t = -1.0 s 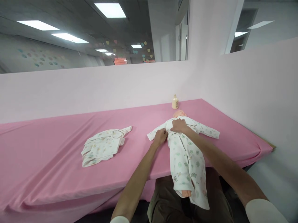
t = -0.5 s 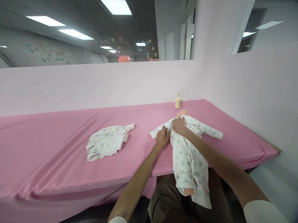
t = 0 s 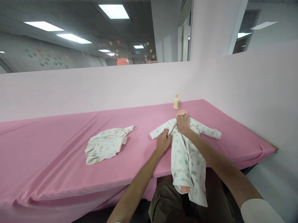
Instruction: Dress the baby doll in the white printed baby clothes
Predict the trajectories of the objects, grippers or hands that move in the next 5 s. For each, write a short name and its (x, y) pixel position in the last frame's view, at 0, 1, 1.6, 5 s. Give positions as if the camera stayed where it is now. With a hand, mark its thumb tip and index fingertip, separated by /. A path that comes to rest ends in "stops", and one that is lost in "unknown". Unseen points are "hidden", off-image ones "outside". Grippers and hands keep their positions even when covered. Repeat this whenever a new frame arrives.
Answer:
left hand: (167, 137)/(168, 137) (193, 126)/(194, 126) (196, 132)/(196, 134) unknown
right hand: (177, 123)/(176, 120) (197, 128)/(199, 130) (203, 129)/(203, 130) (199, 128)/(199, 131)

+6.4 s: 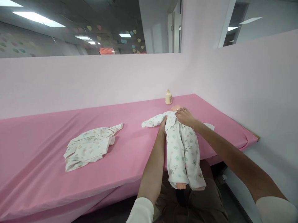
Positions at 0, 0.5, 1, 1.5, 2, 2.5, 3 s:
white printed baby top: (176, 116) (176, 116) (177, 117) (179, 118) (180, 122) (181, 124) (179, 124)
white printed baby pants: (183, 151) (184, 149) (183, 150) (185, 151) (186, 157) stops
left hand: (168, 115)/(175, 115) (168, 115)/(174, 115) (168, 121)/(169, 125) (168, 120)/(169, 123) (171, 132)/(171, 127) (166, 134)/(170, 131) (174, 136)/(176, 139)
right hand: (179, 116)/(178, 118) (180, 115)/(178, 117) (189, 121)/(189, 120) (185, 119)/(185, 118) (193, 132)/(191, 129) (194, 135)/(195, 140) (181, 137)/(179, 142)

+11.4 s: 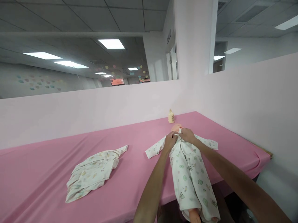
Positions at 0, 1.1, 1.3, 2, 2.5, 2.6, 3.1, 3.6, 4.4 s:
left hand: (177, 136)/(178, 134) (177, 142)/(179, 145) (178, 144)/(180, 146) (176, 138)/(177, 141) (155, 138)/(152, 135) (163, 139)/(160, 133) (157, 139)/(156, 144) (154, 146)/(150, 152) (152, 149)/(150, 151)
right hand: (181, 134)/(182, 137) (181, 141)/(181, 141) (180, 141)/(181, 142) (186, 142)/(190, 142) (215, 137)/(215, 140) (205, 135)/(204, 138) (169, 142)/(166, 140) (171, 144)/(167, 135) (162, 148)/(160, 142)

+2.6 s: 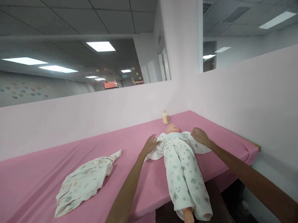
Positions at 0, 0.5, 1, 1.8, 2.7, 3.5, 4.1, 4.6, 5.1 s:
white printed baby top: (177, 138) (178, 139) (178, 141) (180, 141) (181, 142) (190, 141) (195, 142) (198, 143) (198, 144)
left hand: (157, 141)/(154, 136) (151, 142)/(150, 147) (149, 149)/(145, 156) (147, 152)/(146, 155) (145, 152)/(144, 154) (187, 137)/(188, 138) (192, 139)/(194, 138) (196, 140)/(197, 139) (199, 142)/(197, 137)
right hand: (198, 134)/(197, 136) (163, 144)/(161, 142) (165, 146)/(161, 137) (157, 151)/(155, 144) (164, 136)/(164, 137) (215, 134)/(214, 136) (203, 133)/(206, 135) (198, 137)/(200, 137) (207, 140)/(209, 142)

